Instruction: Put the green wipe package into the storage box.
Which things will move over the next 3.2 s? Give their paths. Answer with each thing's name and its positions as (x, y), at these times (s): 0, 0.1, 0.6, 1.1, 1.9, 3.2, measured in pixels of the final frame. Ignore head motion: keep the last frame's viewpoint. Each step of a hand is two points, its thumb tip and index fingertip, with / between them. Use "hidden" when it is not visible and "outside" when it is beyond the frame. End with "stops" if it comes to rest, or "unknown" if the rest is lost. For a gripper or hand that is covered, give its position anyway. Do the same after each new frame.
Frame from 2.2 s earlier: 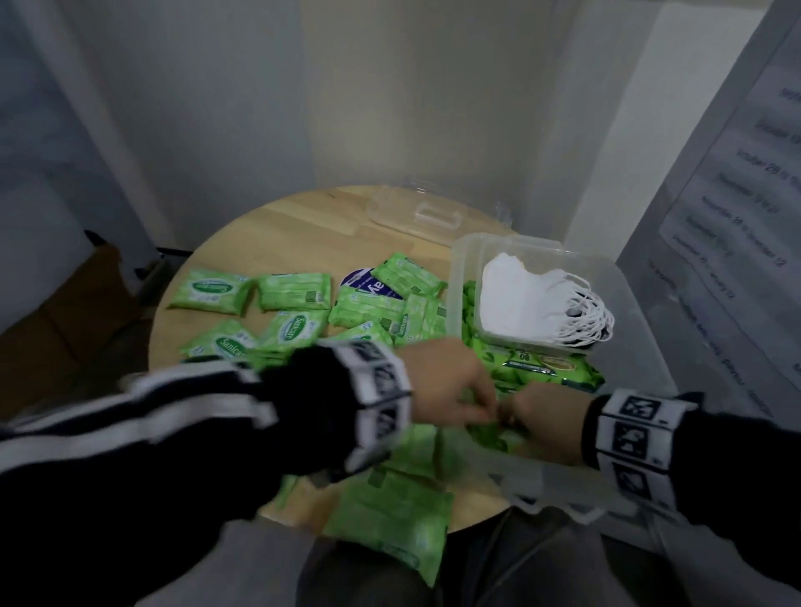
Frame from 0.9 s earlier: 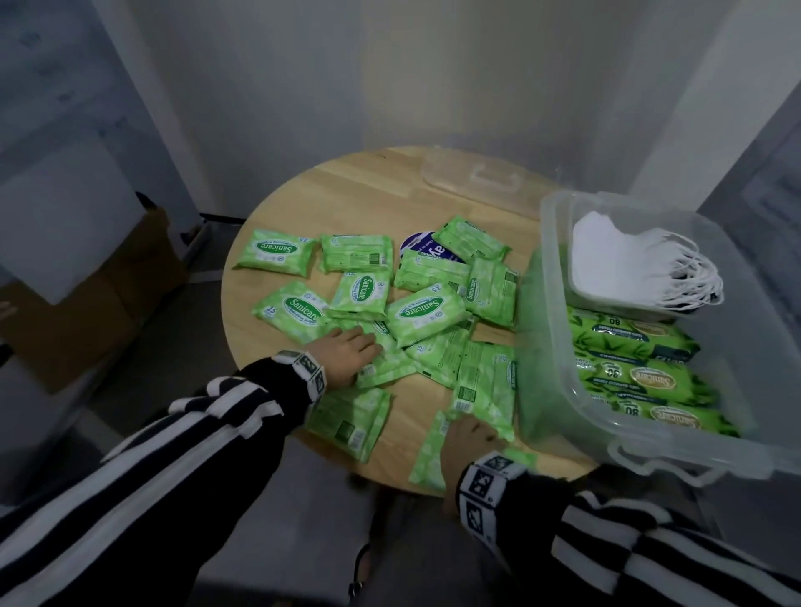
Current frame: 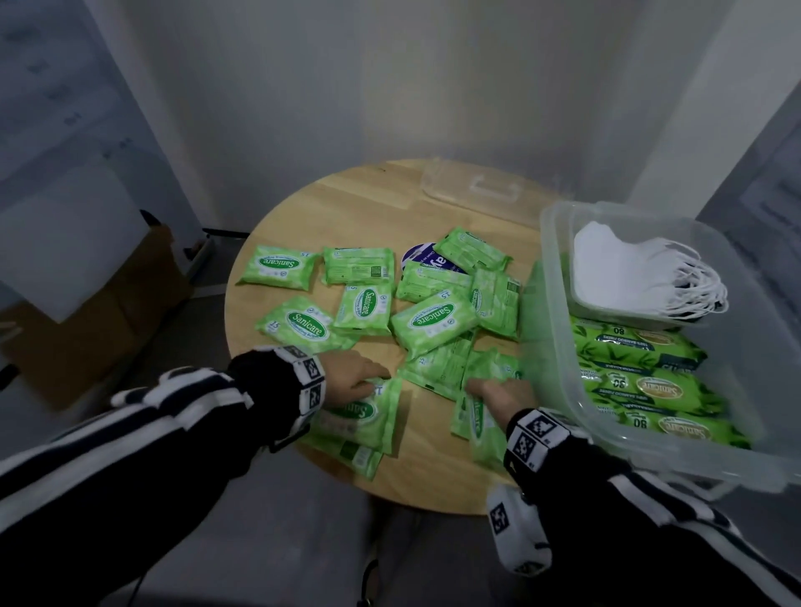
green wipe package: (360, 411) (360, 416) (349, 434) (392, 376) (371, 344) (680, 394)
green wipe package: (492, 419) (483, 422) (454, 416) (458, 408) (448, 356) (721, 370)
green wipe package: (344, 451) (344, 451) (305, 451) (385, 434) (358, 411) hidden
left hand: (374, 387)/(387, 370) (384, 409)/(385, 380) (331, 459)/(365, 394) (414, 381)/(364, 342) (404, 369)/(407, 341) (736, 360)/(684, 339)
right hand: (469, 394)/(483, 401) (466, 398)/(508, 386) (437, 378)/(483, 379) (470, 369)/(509, 400) (431, 343)/(471, 338) (717, 385)/(738, 382)

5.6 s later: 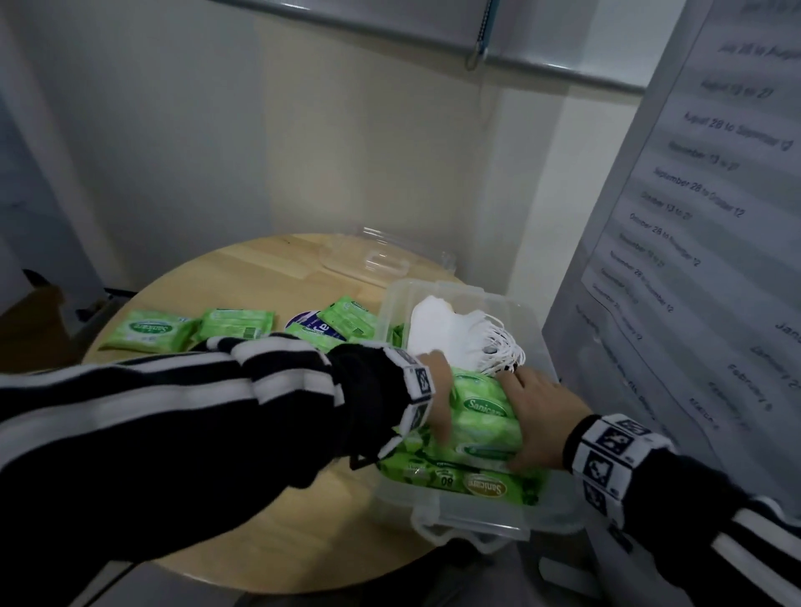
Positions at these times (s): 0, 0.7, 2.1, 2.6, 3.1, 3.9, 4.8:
green wipe package: hidden hidden (183, 389) (136, 393) (136, 393) (247, 356) (414, 365)
green wipe package: hidden hidden (168, 433) (133, 420) (133, 420) (230, 409) hidden
green wipe package: hidden (269, 372) hidden hidden (253, 418) (371, 404) (482, 462)
right hand: (499, 463)/(492, 373) (275, 334)/(282, 327) unknown

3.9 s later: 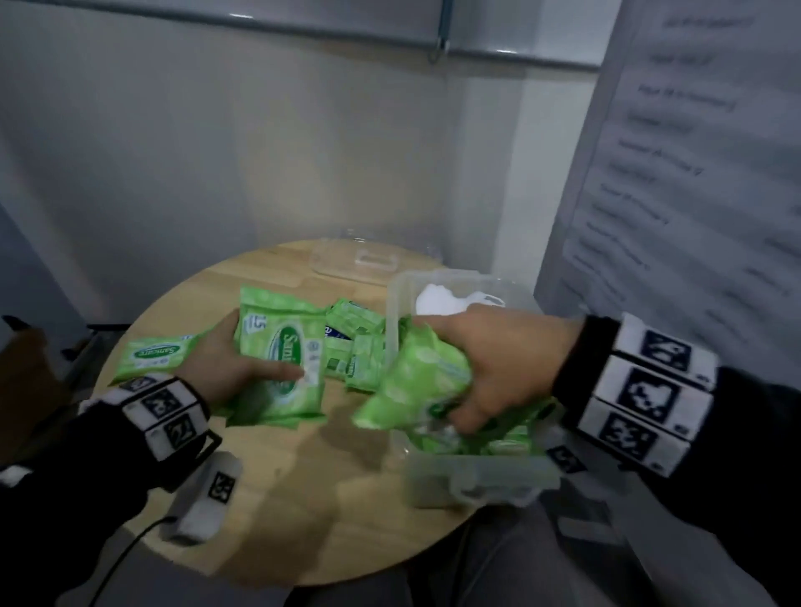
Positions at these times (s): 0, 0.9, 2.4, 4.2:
green wipe package: (280, 360) (434, 348) hidden hidden
green wipe package: (416, 382) (514, 422) hidden hidden
green wipe package: (156, 355) (156, 355) hidden (248, 378)
green wipe package: (240, 339) (240, 339) (240, 339) (275, 369)
green wipe package: (335, 357) (335, 357) (310, 354) (334, 401)
green wipe package: (367, 362) (367, 362) hidden (352, 354)
left hand: (308, 385)/(285, 332) (447, 391)/(409, 327) (183, 359)/(191, 341) (264, 376)/(231, 373)
right hand: (436, 433)/(400, 350) (502, 426)/(486, 407) (284, 349)/(296, 347) (322, 398)/(351, 377)

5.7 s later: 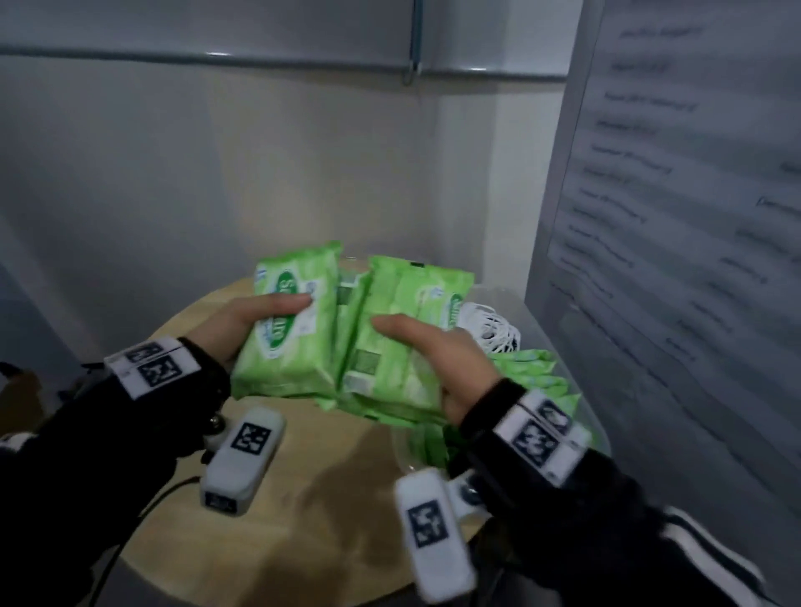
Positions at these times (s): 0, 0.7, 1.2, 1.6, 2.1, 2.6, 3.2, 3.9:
green wipe package: (290, 322) (345, 350) (371, 300) (392, 300) (378, 312) (377, 305) (374, 314) (377, 302)
green wipe package: (347, 313) (390, 341) hidden hidden hidden hidden hidden hidden
green wipe package: (403, 338) (432, 376) (476, 344) (464, 383) (520, 423) (500, 442) (497, 439) (504, 435)
left hand: (306, 329)/(333, 318) (371, 326)/(384, 340) (394, 288)/(381, 301) (411, 293)/(364, 272) (404, 300)/(359, 300) (401, 290)/(358, 294) (388, 299)/(345, 303) (395, 281)/(356, 288)
right hand: (357, 333)/(380, 328) (441, 367)/(456, 339) (483, 325)/(504, 307) (474, 364)/(484, 334) (550, 425)/(502, 385) (505, 471)/(487, 433) (522, 457)/(494, 381) (522, 444)/(504, 375)

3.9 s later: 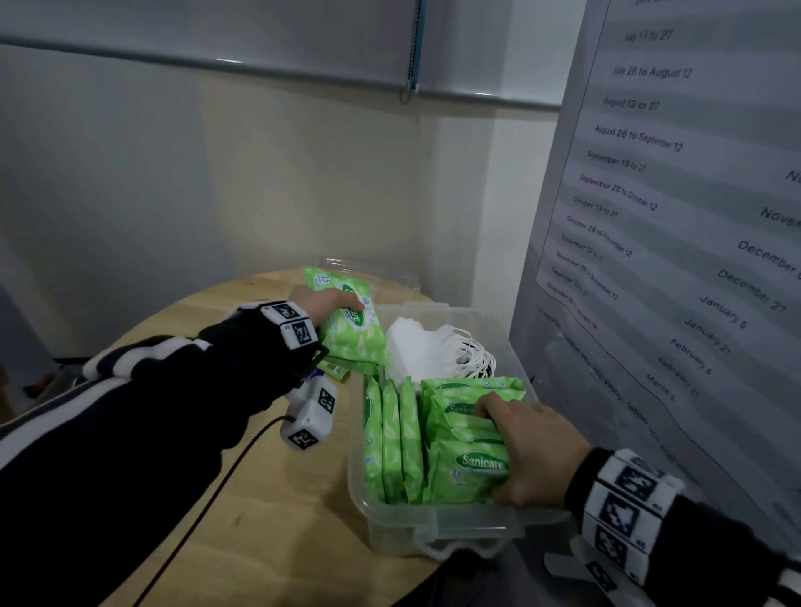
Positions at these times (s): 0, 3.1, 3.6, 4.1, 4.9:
green wipe package: (348, 320) hidden (387, 347) stops
right hand: (482, 482)/(469, 407) (399, 399)/(408, 394) (405, 392)/(402, 391) (502, 492)/(489, 443) (492, 496)/(466, 417)

